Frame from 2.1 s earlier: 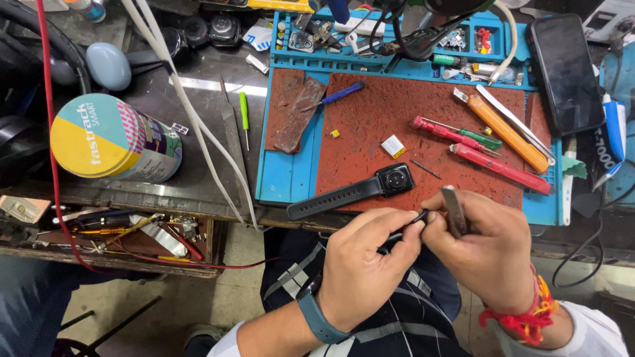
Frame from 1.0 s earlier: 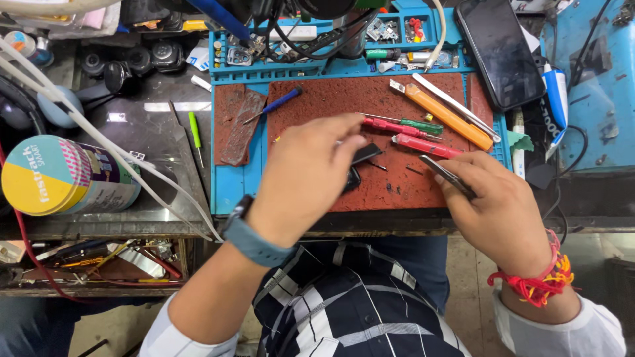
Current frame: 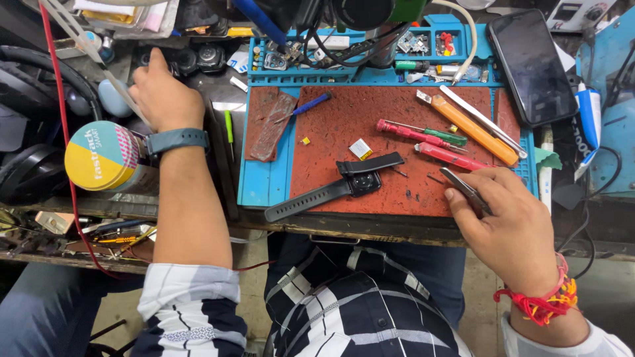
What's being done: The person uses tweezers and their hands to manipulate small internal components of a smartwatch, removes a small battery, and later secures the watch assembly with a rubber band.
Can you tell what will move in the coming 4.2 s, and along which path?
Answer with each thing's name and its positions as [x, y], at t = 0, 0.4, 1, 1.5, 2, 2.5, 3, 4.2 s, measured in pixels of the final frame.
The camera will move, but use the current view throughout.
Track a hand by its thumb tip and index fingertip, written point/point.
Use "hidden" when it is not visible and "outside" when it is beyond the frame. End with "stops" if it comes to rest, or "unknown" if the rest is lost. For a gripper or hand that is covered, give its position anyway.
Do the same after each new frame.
perforated metal tweezers: [466, 190] [469, 191] [462, 195] [485, 199] [402, 301] [382, 306] [381, 311] [561, 309]
round black smartwatch: hidden hidden [189, 46] [296, 184] [357, 284] [352, 286] [349, 291] hidden
black watch strap with holes: hidden hidden hidden [356, 204] [385, 230] [382, 231] [381, 236] [497, 264]
left hand: [181, 86]/[156, 46] [184, 78]/[156, 43] [204, 60]/[170, 22] [298, 191]/[318, 198] [369, 300]/[382, 299] [362, 308]/[363, 315] [357, 315]/[358, 318] [199, 86]/[169, 64]
right hand: [450, 193]/[455, 179] [452, 195]/[457, 180] [450, 196]/[456, 181] [467, 188]/[474, 182] [384, 295]/[382, 275] [392, 300]/[374, 287] [392, 302]/[376, 290] [496, 273]/[521, 267]

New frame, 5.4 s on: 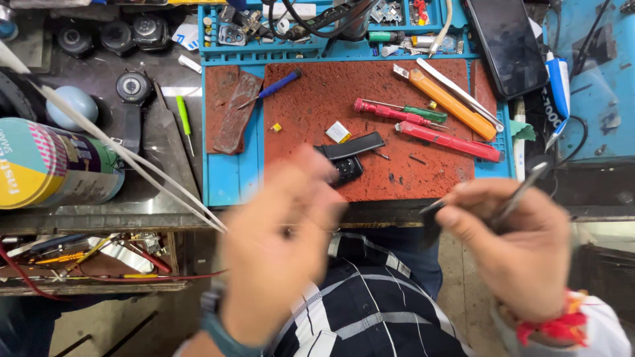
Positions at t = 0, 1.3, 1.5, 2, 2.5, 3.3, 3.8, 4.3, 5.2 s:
perforated metal tweezers: [518, 196] [397, 237] [396, 235] [400, 238] [395, 243] [399, 261] [407, 244] [498, 197] [501, 196]
black watch strap with buckle: [351, 147] [351, 147] [351, 147] [351, 147] [351, 147] [351, 147] [351, 147] [351, 147] [372, 139]
black watch strap with holes: [431, 223] [375, 253] [375, 256] [381, 255] [380, 256] [370, 286] [382, 259] [325, 214] [224, 135]
small metal spring bar: hidden hidden hidden hidden hidden hidden hidden [442, 199] [455, 193]
left hand: [328, 199]/[316, 170] [379, 255]/[378, 242] [377, 254]/[378, 240] [375, 259]/[375, 249] [371, 257]/[371, 250] [363, 253]/[366, 245] [377, 258]/[380, 246] [344, 232]/[339, 225] [384, 145]/[376, 127]
right hand: [449, 215]/[460, 190] [391, 248]/[391, 232] [388, 244]/[391, 225] [394, 250]/[392, 236] [388, 253]/[388, 236] [382, 248]/[383, 235] [390, 247]/[391, 235] [453, 203]/[449, 200] [466, 199]/[469, 198]

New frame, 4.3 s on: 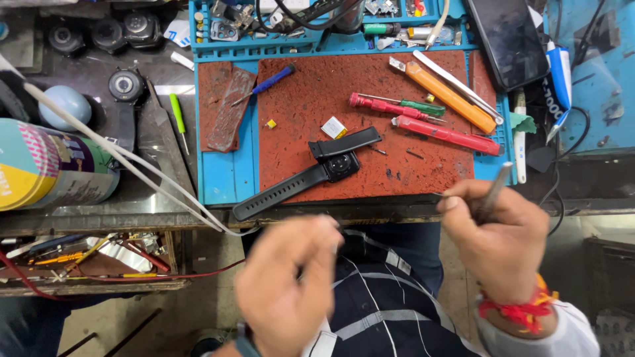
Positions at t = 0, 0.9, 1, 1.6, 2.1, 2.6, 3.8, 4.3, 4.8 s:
perforated metal tweezers: [494, 191] [498, 190] [499, 192] [529, 192] [485, 242] [450, 254] [445, 202] [495, 213] [453, 281]
black watch strap with buckle: [345, 143] [371, 132] [374, 132] [394, 122] [392, 239] [389, 247] [391, 274] [389, 244] [390, 239]
black watch strap with holes: [320, 211] [214, 132] stops
small metal spring bar: [438, 194] [450, 187] [451, 190] [468, 180] [427, 218] [409, 230] hidden hidden hidden
left hand: [334, 230]/[329, 222] [376, 139]/[368, 121] [385, 141]/[372, 121] [434, 121]/[432, 92] [406, 230]/[411, 211] [398, 242]/[403, 226] [398, 257]/[402, 231] [385, 245]/[384, 226] [381, 253]/[377, 204]
right hand: [449, 198]/[445, 195] [462, 194]/[465, 193] [463, 194]/[466, 193] [483, 183]/[484, 181] [444, 221]/[452, 214] [420, 232]/[426, 222] [415, 247]/[409, 240] [490, 222]/[444, 226] [411, 251]/[433, 242]

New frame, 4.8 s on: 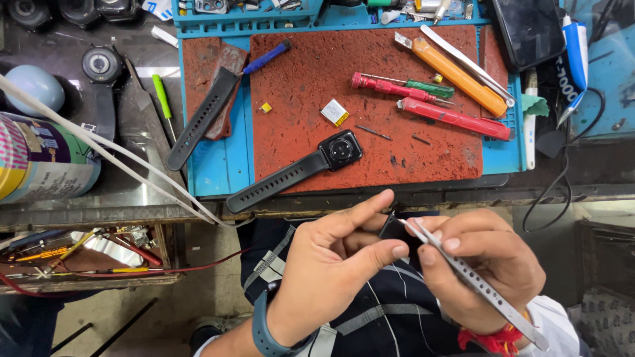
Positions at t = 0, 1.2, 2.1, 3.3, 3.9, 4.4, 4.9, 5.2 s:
perforated metal tweezers: [476, 283] [416, 248] [444, 267] [460, 260] [481, 245] [477, 253] [474, 240] [501, 232]
black watch strap with buckle: [399, 232] [396, 230] [386, 230] [396, 230] [396, 242] [395, 250] [402, 268] [400, 265]
left hand: [394, 251]/[388, 196] [388, 252]/[390, 209] [374, 233]/[377, 213] [383, 244]/[388, 204] [374, 242]/[386, 205] [376, 252]/[388, 218] [376, 261]/[391, 240] [374, 257]/[387, 238]
right hand: [427, 248]/[453, 240] [431, 277]/[434, 256] [423, 234]/[419, 208] [409, 233]/[432, 225] [427, 235]/[448, 227] [420, 245]/[444, 238] [421, 249]/[444, 234] [464, 224]/[456, 221]

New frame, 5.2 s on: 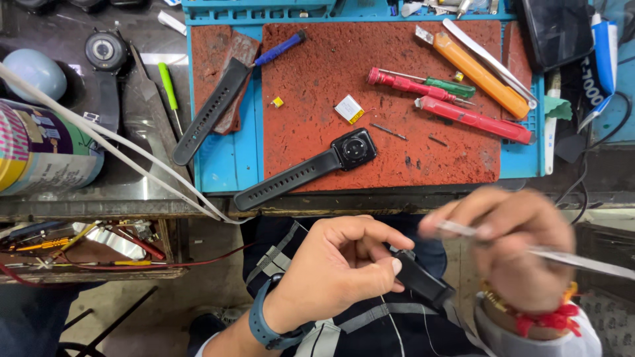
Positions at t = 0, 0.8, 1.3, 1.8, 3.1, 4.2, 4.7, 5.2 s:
perforated metal tweezers: [541, 252] [351, 185] [242, 182] [411, 246] [448, 203] [572, 240] [500, 282] [482, 283]
black watch strap with buckle: [422, 278] [379, 308] [334, 308] [329, 296] [386, 244] [409, 213] [413, 211] [410, 208]
left hand: [395, 268]/[407, 247] [359, 307]/[372, 282] [316, 307]/[330, 278] [287, 297]/[295, 274] [372, 250]/[376, 227] [391, 247]/[388, 204] [411, 244]/[400, 199] [411, 248]/[403, 212]
right hand: [499, 241]/[488, 236] [353, 197]/[353, 173] [245, 198]/[224, 174] [356, 253]/[352, 237] [398, 233]/[393, 230] outside/[571, 218] [440, 249]/[470, 238] [432, 247]/[459, 246]

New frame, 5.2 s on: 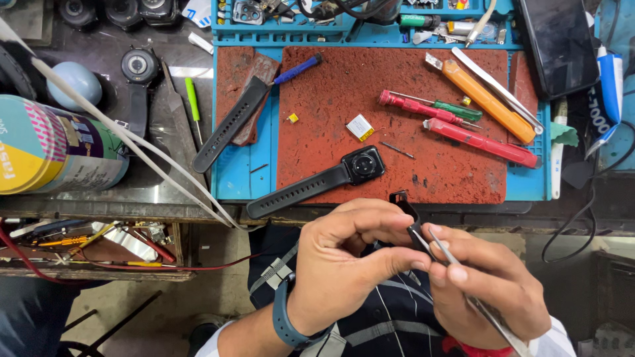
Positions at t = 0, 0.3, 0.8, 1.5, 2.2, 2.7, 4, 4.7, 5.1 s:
perforated metal tweezers: [479, 297] [466, 303] [481, 297] [469, 286] [454, 296] [496, 280] [503, 258] [488, 101] [488, 111]
black watch strap with buckle: [413, 223] [410, 230] [406, 218] [406, 222] [397, 232] [411, 234] [404, 239] [395, 236] [428, 218]
left hand: [413, 261]/[406, 226] [415, 271]/[411, 236] [412, 265]/[409, 226] [402, 251]/[392, 204] [389, 243]/[377, 220] [398, 250]/[364, 214] [396, 244]/[395, 228] [379, 244]/[372, 224] [406, 234]/[396, 208]
right hand: [433, 261]/[458, 261] [425, 282]/[450, 275] [441, 262]/[467, 254] [449, 240]/[438, 226] [424, 238]/[413, 229] [424, 240]/[425, 224] [424, 244]/[415, 232] [474, 125]/[501, 101] [438, 217]/[428, 200]

